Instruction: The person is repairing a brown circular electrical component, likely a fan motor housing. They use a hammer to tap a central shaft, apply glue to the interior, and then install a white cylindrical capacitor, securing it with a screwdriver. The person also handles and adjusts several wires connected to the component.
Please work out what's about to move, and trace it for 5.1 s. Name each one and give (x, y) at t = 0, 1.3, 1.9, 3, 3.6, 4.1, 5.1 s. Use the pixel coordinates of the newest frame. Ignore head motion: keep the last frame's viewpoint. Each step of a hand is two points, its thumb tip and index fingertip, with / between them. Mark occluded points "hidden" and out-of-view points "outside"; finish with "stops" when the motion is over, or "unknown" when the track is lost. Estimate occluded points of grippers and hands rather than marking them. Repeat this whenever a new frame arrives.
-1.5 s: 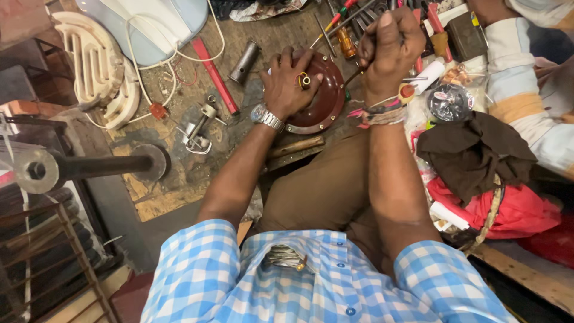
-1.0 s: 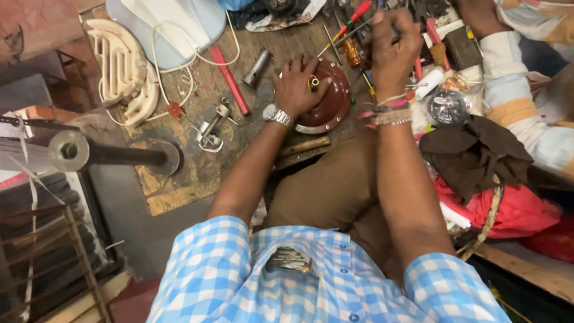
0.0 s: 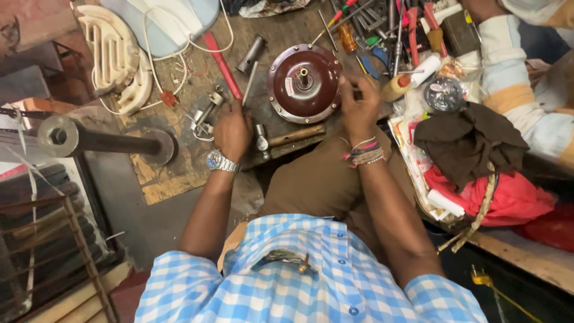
screwdriver with black and amber handle: (247, 93) hidden (265, 67) stops
left hand: (248, 111)/(239, 99) (285, 66)/(283, 61) (277, 81)/(279, 83) (326, 46)/(332, 61) (316, 26)/(320, 33) (321, 26)/(322, 34) (315, 69)/(305, 39)
right hand: (340, 76)/(340, 75) (328, 89)/(328, 83) (330, 90)/(331, 85) (336, 75)/(338, 78) (316, 180)/(314, 179) (332, 125)/(334, 123) (294, 143)/(287, 132)

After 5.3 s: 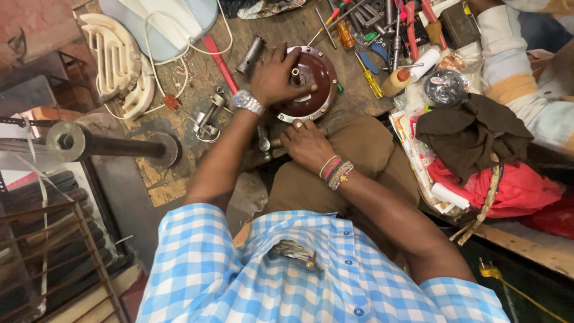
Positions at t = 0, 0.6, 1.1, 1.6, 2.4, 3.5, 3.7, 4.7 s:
brown round fan motor housing: (303, 84) (307, 71) (310, 74) (306, 75) (315, 79) (300, 74) (298, 77) (302, 78)
ball-peen hammer with wooden handle: (276, 142) (349, 140) (366, 103) (316, 147) (306, 133) (292, 129) (289, 130) (422, 136)
left hand: (313, 87)/(297, 44) (294, 44)/(299, 39) (296, 52)/(304, 52) (290, 50)/(300, 56) (322, 54)/(306, 37) (296, 2)/(305, 29) (293, 4)/(304, 30) outside/(291, 17)
right hand: (289, 144)/(284, 134) (342, 157)/(362, 135) (361, 123)/(376, 104) (323, 164)/(324, 139) (344, 82)/(337, 72) (308, 137)/(309, 127) (304, 136)/(307, 126) (415, 140)/(403, 135)

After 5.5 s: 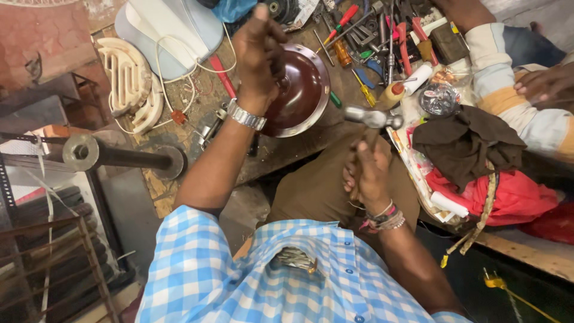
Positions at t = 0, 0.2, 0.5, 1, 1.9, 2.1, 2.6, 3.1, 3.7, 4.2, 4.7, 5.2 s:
brown round fan motor housing: (291, 91) (296, 95) (297, 91) (298, 86) (352, 115) (346, 106) (320, 83) (307, 80) (305, 78) (312, 75) (312, 81) (302, 82)
ball-peen hammer with wooden handle: (370, 135) (393, 123) (441, 119) (299, 141) (273, 140) (273, 140) (287, 141) (283, 148) (407, 120) (410, 96) (412, 111) (286, 153)
left hand: (256, 12)/(280, 41) (251, 13)/(279, 43) (252, 9)/(279, 40) outside/(286, 33) outside outside/(365, 7) outside/(331, 25) outside/(314, 30) outside/(303, 14) outside/(309, 11) outside/(312, 19) outside/(307, 35)
right hand: (367, 142)/(357, 146) (392, 131)/(377, 135) (442, 125)/(419, 124) (313, 148)/(303, 137) (332, 112)/(323, 105) (305, 142)/(298, 135) (292, 133)/(290, 117) (298, 154)/(296, 149) (404, 132)/(386, 132) (412, 102)/(385, 109) (405, 118)/(385, 123) (292, 154)/(286, 151)

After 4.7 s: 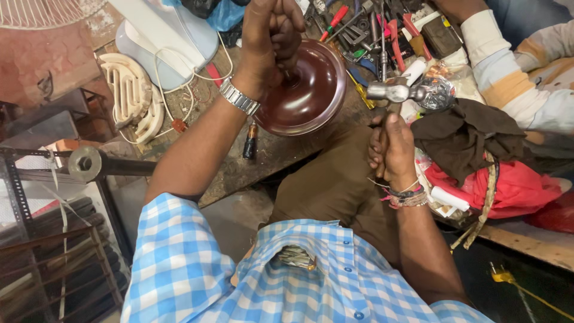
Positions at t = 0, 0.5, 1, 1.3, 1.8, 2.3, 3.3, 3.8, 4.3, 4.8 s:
brown round fan motor housing: (298, 87) (291, 88) (293, 90) (296, 93) (296, 97) (295, 98) (304, 107) stops
ball-peen hammer with wooden handle: (393, 109) (278, 157) (280, 151) stops
yellowish squeeze bottle with red cap: (385, 92) (385, 92) (385, 92) (385, 92) (385, 92) (385, 92) (385, 92) (385, 93) (375, 94) (331, 100)
left hand: outside/(294, 28) (277, 10)/(293, 43) (284, 29)/(296, 56) (289, 33)/(302, 59) (291, 42)/(302, 66) (290, 45)/(302, 68) (309, 76)/(318, 85) (300, 139)/(279, 107) (304, 143)/(290, 100) (291, 127)/(288, 101)
right hand: (396, 116)/(377, 123) (289, 159)/(284, 155) (355, 93)/(349, 95) (345, 87)/(332, 100) (344, 87)/(331, 104) (341, 89)/(330, 105) (339, 102)/(343, 92) (382, 101)/(407, 83) (365, 103)/(383, 84) (331, 110)/(340, 87)

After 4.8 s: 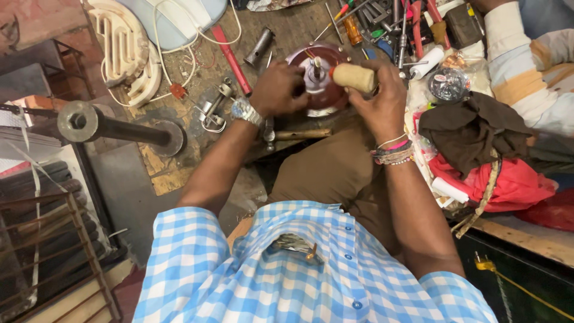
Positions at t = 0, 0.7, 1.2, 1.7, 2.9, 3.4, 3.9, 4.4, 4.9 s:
yellowish squeeze bottle with red cap: (353, 77) (361, 91) (358, 71) (356, 64) (354, 65) (385, 70) (403, 78) stops
left hand: (302, 103)/(301, 75) (298, 101)/(302, 104) (304, 82)/(307, 90) (303, 82)/(308, 90) (302, 84)/(304, 92) (299, 99)/(288, 99) (312, 94)/(306, 46) (310, 104)/(309, 60) (309, 105)/(312, 65)
right hand: (350, 88)/(365, 64) (355, 99)/(376, 83) (355, 81)/(372, 62) (352, 75)/(369, 56) (351, 76)/(367, 57) (381, 80)/(403, 71) (392, 86)/(412, 69) (339, 110)/(352, 65) (324, 113)/(331, 59)

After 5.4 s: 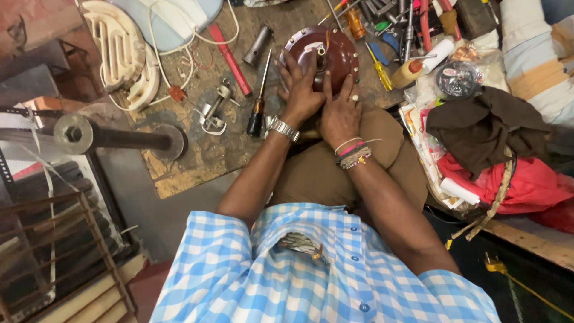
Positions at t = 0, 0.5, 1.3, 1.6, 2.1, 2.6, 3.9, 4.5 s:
dark brown cloth rag: (487, 129) (487, 129) (487, 129) (487, 129) (487, 129) (487, 129) (487, 129) (528, 101)
left hand: (327, 93)/(316, 51) (302, 82)/(300, 47) (316, 85)/(306, 48) (330, 97)/(314, 54) (318, 99)/(310, 58) (323, 80)/(313, 50) (291, 95)/(283, 78) (262, 87)/(309, 82)
right hand: (325, 115)/(331, 74) (324, 118)/(333, 70) (330, 113)/(333, 72) (328, 109)/(332, 72) (325, 109)/(333, 71) (326, 117)/(331, 71) (387, 116)/(404, 91) (529, 129)/(530, 104)

